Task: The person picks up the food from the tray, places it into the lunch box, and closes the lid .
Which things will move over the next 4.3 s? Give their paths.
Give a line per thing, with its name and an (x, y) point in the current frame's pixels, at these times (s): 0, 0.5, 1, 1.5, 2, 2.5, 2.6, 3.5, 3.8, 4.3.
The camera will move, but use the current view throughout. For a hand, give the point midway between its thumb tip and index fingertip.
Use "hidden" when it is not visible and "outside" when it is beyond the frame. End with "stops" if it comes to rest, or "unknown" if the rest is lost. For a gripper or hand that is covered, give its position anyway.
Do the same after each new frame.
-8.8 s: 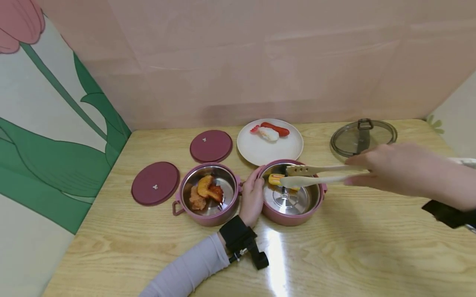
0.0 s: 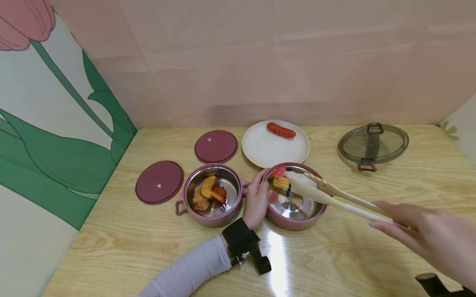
cream kitchen tongs: (364, 210) (358, 215) (351, 213) (348, 211) (347, 210) (347, 210) (348, 210) (374, 190) (378, 160) (369, 130)
white shrimp sushi with red tail: (293, 177) (289, 188) (287, 192) (286, 194) (286, 195) stops
right hand: (386, 213) (382, 219) (371, 217) (366, 215) (363, 214) (363, 213) (365, 212) (397, 191) (403, 162) (384, 131)

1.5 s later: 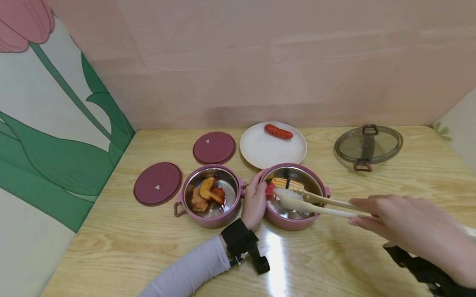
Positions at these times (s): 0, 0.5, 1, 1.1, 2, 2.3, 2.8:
cream kitchen tongs: (345, 210) (343, 209) (344, 209) (345, 210) (369, 189) (373, 160) (364, 131)
right hand: (362, 214) (359, 213) (359, 211) (361, 211) (392, 190) (397, 162) (378, 131)

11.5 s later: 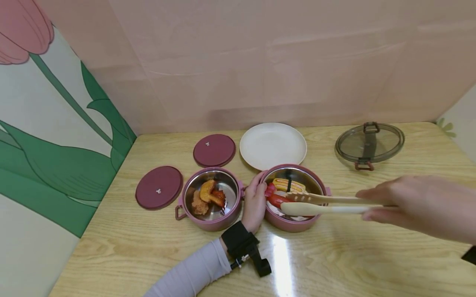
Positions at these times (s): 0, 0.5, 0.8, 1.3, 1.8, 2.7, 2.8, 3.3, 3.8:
cream kitchen tongs: (356, 205) (351, 208) (348, 208) (347, 209) (348, 209) (348, 209) (351, 208) (354, 200) (361, 187)
red sausage: (286, 202) (287, 206) (288, 207) (289, 209) (289, 209) (289, 210) (290, 213) stops
right hand: (373, 208) (366, 210) (364, 211) (363, 212) (363, 213) (363, 211) (365, 209) (374, 198) (382, 187)

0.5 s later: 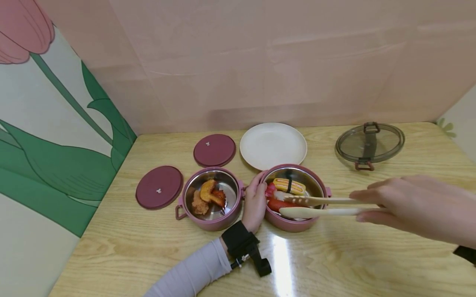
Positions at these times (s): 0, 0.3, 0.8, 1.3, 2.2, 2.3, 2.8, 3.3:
cream kitchen tongs: (351, 208) (349, 208) (348, 209) (348, 209) (349, 209) (351, 208) (355, 200) (361, 187)
right hand: (367, 210) (364, 211) (363, 212) (364, 213) (364, 211) (366, 209) (374, 198) (382, 187)

